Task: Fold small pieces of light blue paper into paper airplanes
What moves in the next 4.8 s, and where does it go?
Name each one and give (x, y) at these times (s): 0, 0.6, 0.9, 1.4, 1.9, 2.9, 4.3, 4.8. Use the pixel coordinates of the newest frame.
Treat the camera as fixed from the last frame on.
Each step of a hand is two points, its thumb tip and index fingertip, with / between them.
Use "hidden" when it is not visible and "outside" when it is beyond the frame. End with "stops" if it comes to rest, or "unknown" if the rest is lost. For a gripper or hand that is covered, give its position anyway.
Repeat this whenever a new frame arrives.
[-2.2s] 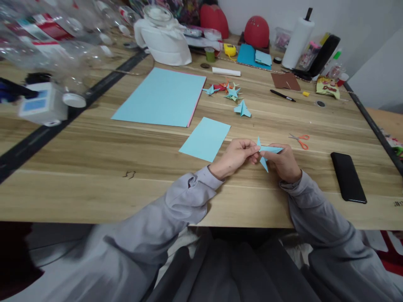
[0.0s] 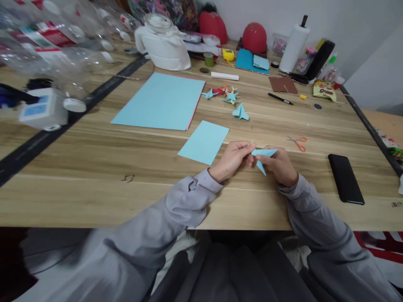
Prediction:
light blue folded paper airplane: (262, 155) (261, 155) (259, 156) (263, 152) (262, 153) (263, 147) (256, 148) (254, 150)
left hand: (262, 144)/(253, 158) (261, 144)/(254, 147) (260, 144)/(254, 148) (259, 139)/(252, 146) (262, 149)/(252, 154) (266, 156)/(259, 162) (265, 154)/(257, 152) (265, 156)/(257, 153)
right hand: (254, 156)/(260, 158) (251, 156)/(254, 159) (251, 158)/(253, 162) (257, 152)/(259, 158) (255, 154)/(257, 158) (258, 150)/(260, 159) (258, 150)/(262, 148) (260, 145)/(263, 159)

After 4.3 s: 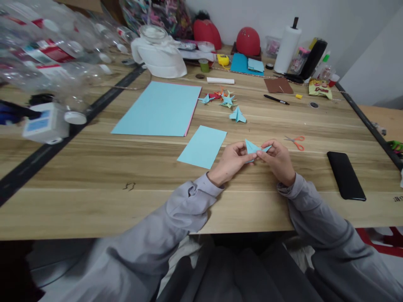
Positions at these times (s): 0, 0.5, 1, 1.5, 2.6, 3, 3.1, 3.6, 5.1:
left hand: (263, 155)/(255, 153) (263, 157)/(255, 154) (262, 158)/(254, 157) (261, 153)/(255, 152) (256, 151)/(252, 142) (257, 155)/(255, 145) (256, 152)/(255, 145) (256, 148)/(256, 146) (257, 148)/(256, 138)
right hand: (256, 152)/(260, 149) (258, 146)/(261, 160) (255, 151)/(259, 161) (262, 144)/(259, 156) (252, 158)/(251, 158) (259, 149)/(260, 149) (258, 149)/(259, 149) (257, 151)/(258, 151) (256, 152)/(258, 150)

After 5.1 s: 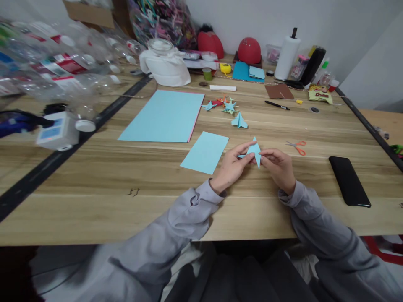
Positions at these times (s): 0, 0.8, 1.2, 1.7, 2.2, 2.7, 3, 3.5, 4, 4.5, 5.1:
left hand: (259, 154)/(258, 143) (260, 157)/(258, 158) (261, 158)/(257, 160) (261, 159)/(256, 163) (262, 157)/(255, 162) (261, 157)/(256, 159) (261, 158)/(257, 161) (262, 159)/(259, 160) (262, 166)/(255, 161) (262, 170)/(258, 162) (268, 169)/(262, 160)
right hand: (257, 158)/(259, 156) (258, 156)/(259, 157) (258, 156)/(260, 159) (258, 156)/(260, 161) (261, 154)/(259, 162) (258, 157)/(258, 159) (259, 155)/(258, 160) (258, 156)/(258, 159) (252, 161)/(254, 165) (251, 162)/(257, 169) (257, 156)/(262, 168)

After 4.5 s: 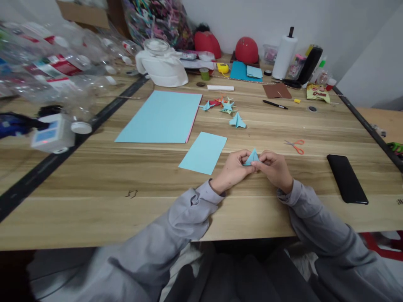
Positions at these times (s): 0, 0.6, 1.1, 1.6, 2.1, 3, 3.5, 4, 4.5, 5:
light blue folded paper airplane: (253, 158) (255, 156) (253, 152) (254, 151) (252, 154) (257, 147) (254, 152) (254, 151) (253, 151) (250, 149)
left hand: (261, 169)/(257, 162) (266, 169)/(261, 160) (261, 160)/(256, 155) (259, 156)/(253, 150) (261, 158)/(254, 153) (254, 153)/(249, 139) (260, 158)/(258, 152) (260, 157)/(257, 157) (261, 158)/(255, 158) (259, 159)/(255, 154)
right hand: (250, 162)/(256, 169) (255, 155)/(260, 168) (255, 157)/(256, 163) (252, 161)/(254, 159) (251, 163)/(254, 156) (258, 154)/(262, 150) (257, 157)/(259, 151) (258, 158)/(259, 156) (258, 159)/(260, 157) (258, 155)/(259, 156)

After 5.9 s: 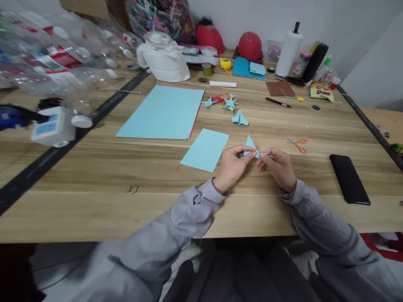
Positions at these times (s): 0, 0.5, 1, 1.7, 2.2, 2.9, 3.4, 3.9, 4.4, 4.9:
left hand: (257, 153)/(255, 152) (258, 154)/(256, 153) (261, 150)/(253, 150) (265, 158)/(251, 149) (266, 157)/(251, 148) (262, 154)/(255, 154) stops
right hand: (259, 154)/(260, 157) (260, 153)/(260, 158) (258, 154)/(260, 160) (259, 153)/(262, 162) (259, 152)/(263, 162) (259, 154)/(260, 162) (255, 161)/(259, 165) stops

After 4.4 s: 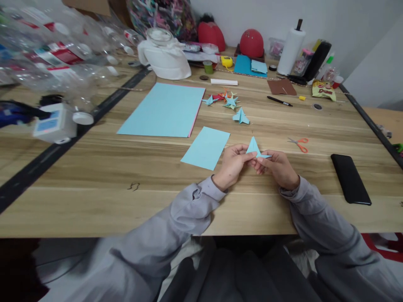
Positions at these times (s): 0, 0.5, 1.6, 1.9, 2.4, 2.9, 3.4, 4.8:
light blue folded paper airplane: (254, 148) (256, 147) (254, 147) (255, 148) (255, 148) (258, 146) (265, 152) (265, 153)
right hand: (256, 159)/(258, 163) (255, 158)/(257, 163) (257, 157)/(259, 163) (261, 155)/(260, 162) (259, 154)/(259, 161) (258, 154)/(260, 160) (257, 153)/(260, 155) (262, 150)/(263, 154)

